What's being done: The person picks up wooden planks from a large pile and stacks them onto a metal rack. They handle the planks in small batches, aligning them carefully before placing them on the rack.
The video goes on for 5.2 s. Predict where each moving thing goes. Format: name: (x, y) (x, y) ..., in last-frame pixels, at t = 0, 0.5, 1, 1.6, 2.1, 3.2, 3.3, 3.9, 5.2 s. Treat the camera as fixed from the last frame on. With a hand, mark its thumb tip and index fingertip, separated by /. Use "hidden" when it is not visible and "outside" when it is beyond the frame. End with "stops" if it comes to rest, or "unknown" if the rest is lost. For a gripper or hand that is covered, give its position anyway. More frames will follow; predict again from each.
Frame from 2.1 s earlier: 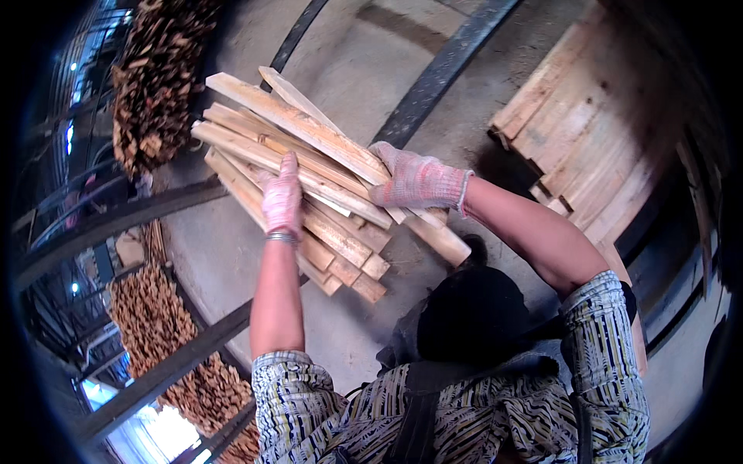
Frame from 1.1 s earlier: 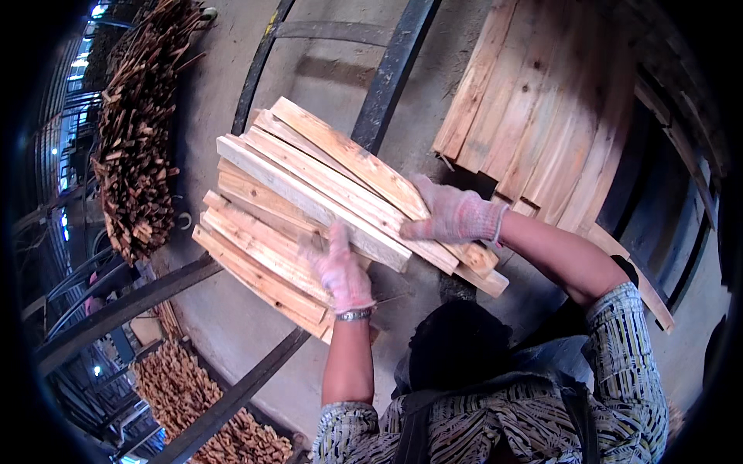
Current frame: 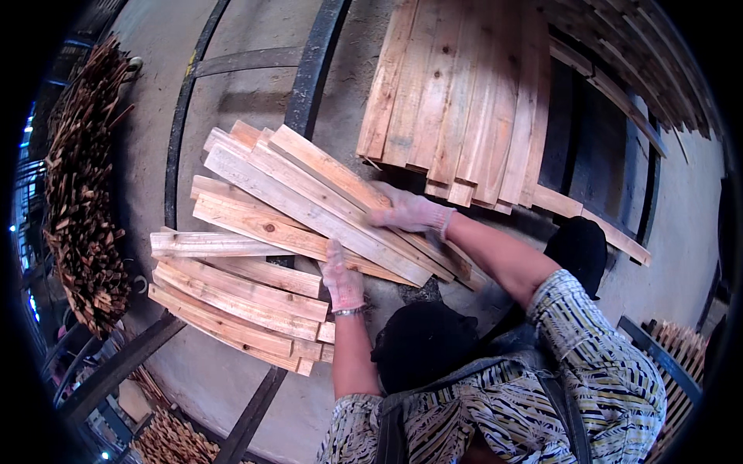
bundle of wooden planks: (331, 215) (339, 216) (243, 110) outside (520, 61) hidden hidden hidden hidden
knotted wooden plank: hidden hidden hidden hidden hidden (565, 127) (567, 129) (514, 95) (508, 107)
orange-brown wooden plank: hidden hidden hidden hidden hidden (651, 184) (655, 187) (586, 141) (559, 130)
left hand: (333, 252)/(326, 243) (347, 250)/(345, 245) (206, 241)/(188, 159) (381, 99)/(343, 51) (498, 43)/(482, 46) (569, 121)/(544, 84) (564, 126)/(545, 83) (511, 106)/(485, 65) (485, 90)/(476, 66)
right hand: (366, 221)/(367, 187) (379, 245)/(383, 194) (348, 239)/(341, 19) (452, 127)/(484, 2) (542, 63)/(539, 47) (618, 161)/(631, 156) (622, 161)/(635, 157) (541, 122)/(560, 112) (532, 100)/(535, 100)

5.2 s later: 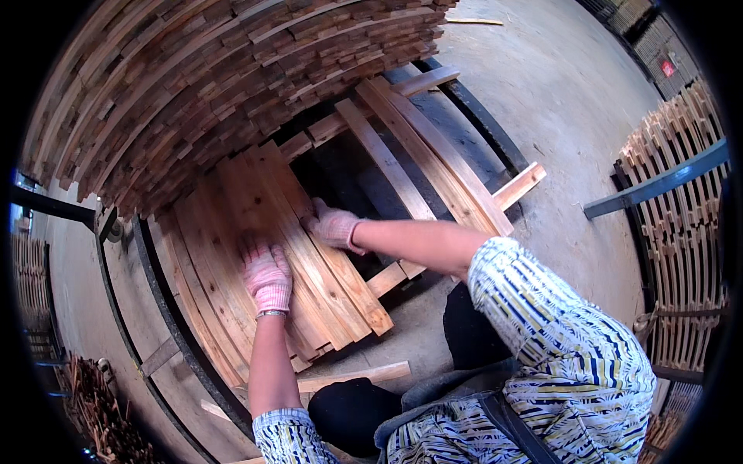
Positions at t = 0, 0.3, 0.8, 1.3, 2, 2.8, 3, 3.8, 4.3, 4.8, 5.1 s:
tan wooden plank: (342, 377) (342, 377) (342, 377) (342, 377) (342, 377) (342, 377) (342, 377) (342, 377) (342, 377) (342, 377) (328, 381)
light wooden plank: (392, 176) (402, 195) (322, 234) (329, 230) (337, 222) (337, 222) (337, 222) (337, 222) hidden hidden hidden
small bunch of wooden planks: (445, 162) (445, 162) (445, 162) (445, 162) (437, 163) (415, 176) (421, 177) (374, 221) (371, 224) (366, 208) (366, 208)
left hand: (275, 250)/(256, 238) (278, 249)/(257, 239) (278, 247)/(258, 237) (279, 250)/(259, 239) (277, 254)/(258, 246) (276, 255)/(257, 244) (274, 253)/(256, 244) (281, 251)/(265, 248) (282, 242)/(264, 237) (271, 427)/(262, 416) outside/(255, 460)
right hand: (305, 219)/(316, 203) (392, 204)/(390, 165) (312, 237)/(313, 201) (311, 232)/(316, 210) (424, 156)/(434, 128) (386, 166)/(403, 133) (400, 165)/(413, 150) (342, 188)/(351, 176) (330, 179)/(341, 169) (349, 393)/(326, 380) (355, 393)/(331, 370)

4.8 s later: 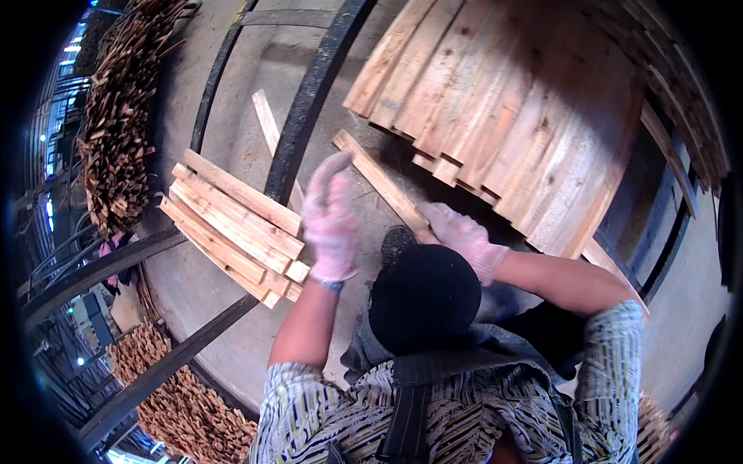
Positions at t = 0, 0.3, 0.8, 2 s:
tan wooden plank: (401, 203) (397, 196) (409, 199) (423, 225)
left hand: (348, 173)/(353, 154) (254, 188)/(257, 177) (329, 193)/(306, 209) (415, 249)/(427, 259)
right hand: (428, 232)/(429, 200) (403, 230)/(414, 194) (411, 220)/(421, 190) (409, 239)/(421, 209)

